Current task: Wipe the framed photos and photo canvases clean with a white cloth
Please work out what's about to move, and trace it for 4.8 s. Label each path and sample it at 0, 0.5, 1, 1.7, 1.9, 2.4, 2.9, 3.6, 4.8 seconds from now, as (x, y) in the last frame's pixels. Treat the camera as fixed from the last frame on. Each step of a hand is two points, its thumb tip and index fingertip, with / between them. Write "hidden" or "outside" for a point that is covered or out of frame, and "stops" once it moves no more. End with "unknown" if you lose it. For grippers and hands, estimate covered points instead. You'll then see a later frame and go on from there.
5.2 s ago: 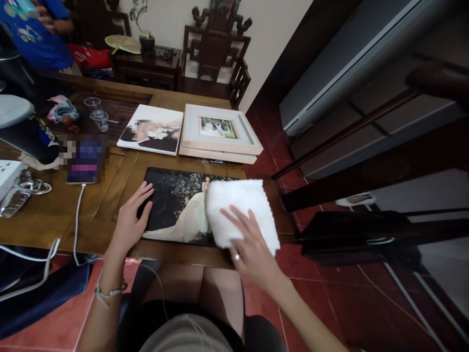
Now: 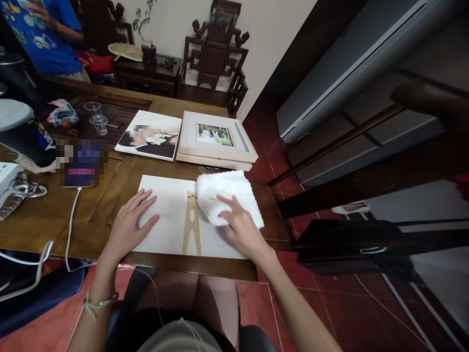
white cloth: (229, 198) (234, 221) (232, 221) (228, 186) (232, 220) (228, 205) (239, 255) (230, 215) (239, 267)
right hand: (230, 226)/(214, 223) (245, 254)/(223, 253) (227, 250)/(213, 254) (224, 206)/(211, 204) (231, 253)/(219, 257) (233, 233)/(213, 232) (248, 306)/(234, 313) (223, 243)/(217, 250) (243, 319)/(230, 328)

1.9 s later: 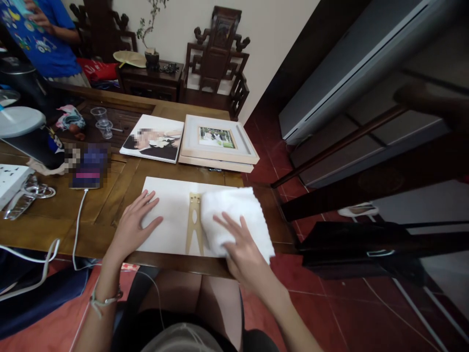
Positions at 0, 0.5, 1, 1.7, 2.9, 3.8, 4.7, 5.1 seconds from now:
white cloth: (234, 221) (231, 206) (242, 256) (232, 216) (242, 268) (242, 267) (204, 243) (197, 197)
right hand: (234, 254)/(222, 258) (236, 234)/(216, 233) (251, 306)/(237, 313) (226, 244)/(219, 251) (246, 320)/(234, 328) (251, 323)/(244, 338) (216, 283)/(198, 286) (181, 222)/(176, 216)

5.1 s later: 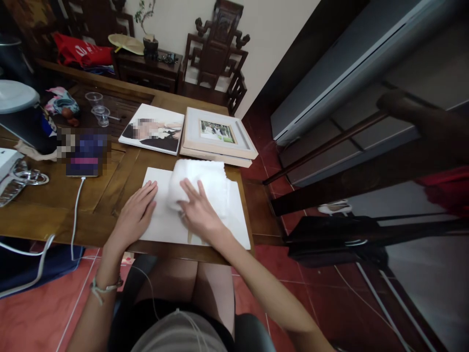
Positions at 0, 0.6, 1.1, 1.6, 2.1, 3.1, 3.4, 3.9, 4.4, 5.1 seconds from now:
white cloth: (199, 188) (198, 186) (197, 225) (168, 170) (239, 205) (241, 242) (236, 200) (237, 223) (234, 200) (241, 235)
right hand: (183, 212)/(177, 206) (180, 204)/(173, 196) (192, 266)/(179, 259) (151, 177)/(149, 182) (230, 230)/(225, 235) (241, 286)/(233, 290) (232, 225)/(224, 226) (232, 244)/(225, 251) (228, 223)/(220, 222) (242, 274)/(232, 278)

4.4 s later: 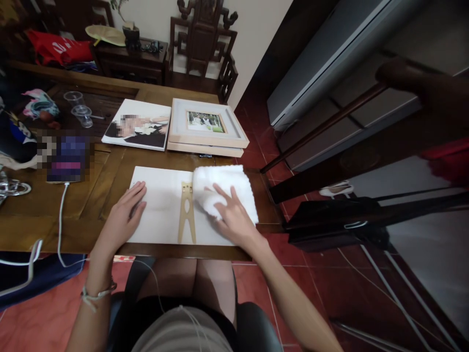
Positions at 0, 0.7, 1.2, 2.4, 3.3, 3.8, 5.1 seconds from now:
white cloth: (224, 194) (232, 230) (220, 183) (231, 234) (197, 205) (185, 203) (172, 169)
right hand: (219, 218)/(210, 217) (234, 269)/(224, 274) (211, 200)/(203, 199) (240, 276)/(221, 275) (203, 245)/(189, 249) (168, 234)/(159, 228) (154, 178)/(149, 178)

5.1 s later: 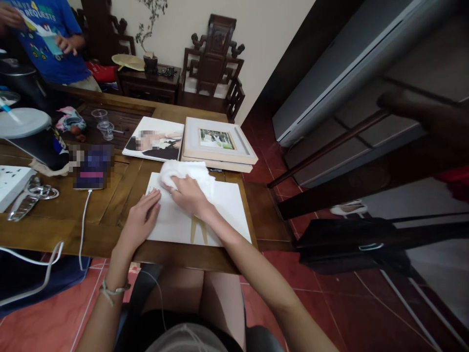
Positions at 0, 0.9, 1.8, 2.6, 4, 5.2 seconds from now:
white cloth: (187, 181) (233, 215) (234, 193) (239, 198) (242, 237) (243, 221)
right hand: (170, 188)/(165, 188) (235, 245)/(226, 249) (230, 217)/(219, 213) (242, 218)/(232, 223) (249, 278)/(230, 275) (250, 255)/(234, 254)

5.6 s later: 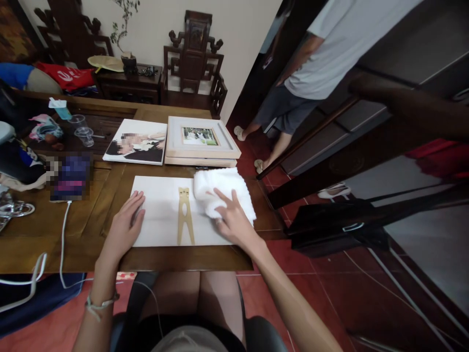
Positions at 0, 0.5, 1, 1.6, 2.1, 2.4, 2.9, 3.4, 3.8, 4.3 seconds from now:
white cloth: (224, 194) (223, 208) (224, 203) (219, 179) (229, 249) (218, 191) (192, 240) (186, 196) (184, 218) (181, 222)
right hand: (219, 220)/(211, 221) (233, 238)/(218, 237) (225, 226)/(215, 230) (215, 194)/(211, 197) (251, 294)/(224, 292) (212, 210)/(204, 212) (194, 286)/(181, 286) (170, 228)/(165, 223) (179, 253)/(168, 247) (161, 256)/(157, 249)

